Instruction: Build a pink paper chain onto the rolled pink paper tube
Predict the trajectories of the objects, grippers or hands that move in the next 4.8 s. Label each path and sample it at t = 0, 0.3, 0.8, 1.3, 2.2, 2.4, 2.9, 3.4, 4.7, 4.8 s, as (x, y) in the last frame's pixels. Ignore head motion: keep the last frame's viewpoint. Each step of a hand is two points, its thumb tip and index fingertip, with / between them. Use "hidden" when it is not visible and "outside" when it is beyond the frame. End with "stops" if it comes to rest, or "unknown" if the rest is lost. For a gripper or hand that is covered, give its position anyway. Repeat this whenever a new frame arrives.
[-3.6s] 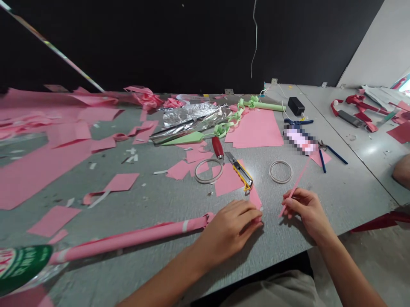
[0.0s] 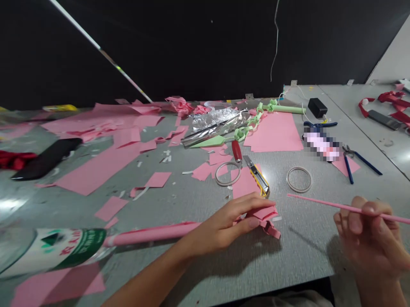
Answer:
thin pink paper stick: (349, 208) (327, 214) (324, 214) (329, 215) (338, 196) (343, 214) (331, 195) (308, 185) (303, 183) (304, 183)
folded pink paper spearhead: (265, 212) (264, 213) (264, 216) (266, 219) (273, 225) (271, 229) (273, 222) (269, 213) stops
left hand: (261, 219)/(275, 208) (260, 221)/(278, 209) (260, 223)/(280, 208) (265, 228)/(282, 214) (271, 236)/(281, 223) (273, 229)/(280, 229) (267, 232)/(275, 233) (258, 233)/(274, 237) (264, 216)/(268, 224) (263, 216)/(269, 224)
right hand: (377, 219)/(366, 213) (363, 215)/(352, 213) (356, 222)/(345, 218) (296, 222)/(290, 221) (274, 222)/(277, 225) (276, 229)/(275, 233) (278, 227)/(282, 230) (275, 229)/(276, 229) (270, 225)/(271, 227) (271, 223)/(273, 226)

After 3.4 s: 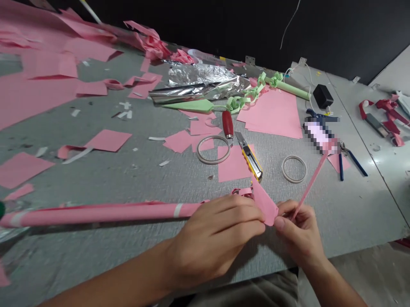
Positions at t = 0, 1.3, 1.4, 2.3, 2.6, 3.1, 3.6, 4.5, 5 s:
thin pink paper stick: (313, 180) (308, 177) (309, 177) (307, 177) (340, 187) (352, 240) (335, 283) (345, 243) (353, 189)
folded pink paper spearhead: (265, 204) (265, 206) (265, 205) (267, 203) (266, 199) (265, 197) (266, 200) (274, 215) (269, 211)
left hand: (252, 226)/(274, 234) (260, 207)/(265, 218) (259, 208)/(266, 217) (258, 204)/(266, 208) (255, 205)/(264, 207) (255, 204)/(262, 205) (257, 209)/(267, 206) (273, 201)/(273, 203) (286, 174)/(287, 176)
right hand: (271, 222)/(270, 221) (265, 217)/(266, 220) (266, 215)/(268, 219) (274, 208)/(269, 219) (298, 205)/(282, 217) (302, 223)/(288, 223) (279, 221)/(269, 216) (326, 203)/(317, 186) (343, 189)/(335, 176)

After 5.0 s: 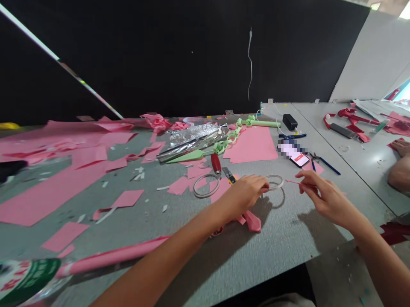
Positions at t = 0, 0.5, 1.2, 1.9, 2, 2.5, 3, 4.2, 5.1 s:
thin pink paper stick: (304, 185) (265, 184) (283, 190) (274, 187) stops
thin white tape roll: (272, 182) (233, 196) (227, 189) (234, 201) (233, 202) (234, 204) (236, 205) stops
left hand: (265, 189)/(267, 191) (223, 196)/(227, 196) (215, 188)/(217, 188) (223, 199)/(228, 197) (222, 198)/(225, 197) (221, 197)/(225, 198) (222, 198)/(227, 199) (222, 201)/(227, 201) (221, 204)/(227, 203)
right hand: (301, 188)/(294, 179) (241, 191)/(243, 194) (258, 199)/(263, 205) (243, 203)/(239, 210) (242, 210)/(237, 214) (243, 212)/(235, 218) (246, 214)/(234, 216) (241, 214)/(231, 220) (247, 218)/(234, 225)

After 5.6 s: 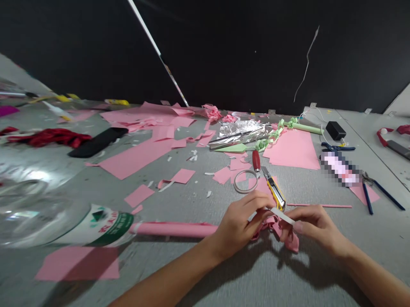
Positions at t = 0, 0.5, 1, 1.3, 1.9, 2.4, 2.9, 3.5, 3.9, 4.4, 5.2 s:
thin pink paper stick: (319, 206) (319, 206) (319, 206) (319, 206) (319, 206) (319, 206) (319, 206) (319, 206) (319, 206) (319, 206) (311, 206)
thin white tape roll: (283, 217) (276, 223) (286, 211) (285, 210) (285, 211) (288, 207) (292, 202) (289, 202) (286, 208) (288, 204) (243, 186)
left hand: (268, 209)/(276, 211) (261, 209)/(267, 214) (275, 229)/(283, 232) (273, 225)/(279, 228) (267, 230)/(275, 238) (274, 218)/(278, 224) (276, 217)/(281, 221) (277, 216)/(279, 218) (276, 220)/(283, 224) (277, 218)/(282, 223) (244, 188)/(243, 196)
right hand: (289, 226)/(279, 235) (278, 252)/(273, 258) (277, 232)/(285, 248) (274, 230)/(279, 241) (280, 229)/(279, 240) (284, 225)/(278, 232) (284, 219)/(282, 228) (282, 221)/(275, 216) (278, 221)/(278, 224) (279, 219)/(278, 224) (326, 205)/(324, 206)

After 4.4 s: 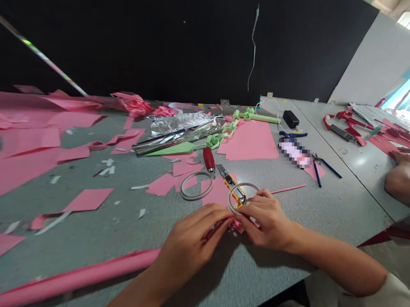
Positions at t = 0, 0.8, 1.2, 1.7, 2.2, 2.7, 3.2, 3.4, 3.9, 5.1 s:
thin pink paper stick: (282, 190) (272, 193) (265, 194) (248, 206) (241, 208) (241, 205) (233, 191) (218, 192) (261, 257) (278, 261)
thin white tape roll: (244, 199) (191, 191) (190, 196) stops
yellow utility knife: (231, 184) (231, 184) (231, 184) (231, 184) (231, 184) (231, 184) (231, 184) (229, 184) (318, 218) (285, 288)
left hand: (230, 217)/(237, 220) (190, 195)/(191, 203) (246, 208)/(248, 205) (239, 207)/(240, 211) (232, 210)/(235, 213) (227, 208)/(232, 210) (213, 200)/(219, 204) (199, 201)/(209, 202) (247, 265)/(249, 276) (262, 279)/(266, 288)
right hand: (235, 217)/(237, 221) (285, 189)/(283, 190) (279, 190)/(274, 197) (255, 203)/(255, 212) (249, 206)/(252, 214) (253, 202)/(250, 206) (256, 184)/(253, 188) (234, 193)/(238, 189) (317, 225)/(313, 204) outside/(298, 295)

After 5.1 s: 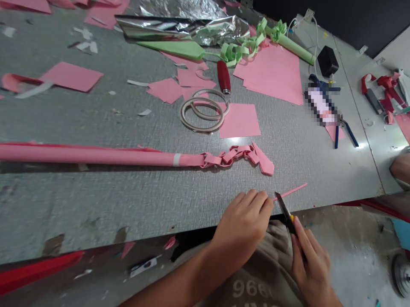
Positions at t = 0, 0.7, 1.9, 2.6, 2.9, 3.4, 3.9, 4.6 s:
thin pink paper stick: (282, 195) (282, 192) (282, 196) (288, 197) (292, 188) (294, 180) (291, 180) (289, 179)
yellow utility knife: (287, 214) (284, 215) (285, 218) (294, 215) (306, 214) (311, 220) (307, 224) (305, 219)
left hand: (267, 204)/(268, 211) (265, 206)/(269, 212) (267, 205)/(271, 215) (273, 204)/(273, 208) (274, 195)/(276, 199) (280, 193)/(273, 208) (275, 193)/(265, 209) (273, 193)/(262, 211)
right hand: (295, 242)/(297, 221) (291, 245)/(294, 223) (290, 242)/(291, 220) (293, 235)/(291, 213) (295, 229)/(300, 210) (299, 226)/(298, 211) (298, 231)/(299, 212) (298, 228)/(295, 209)

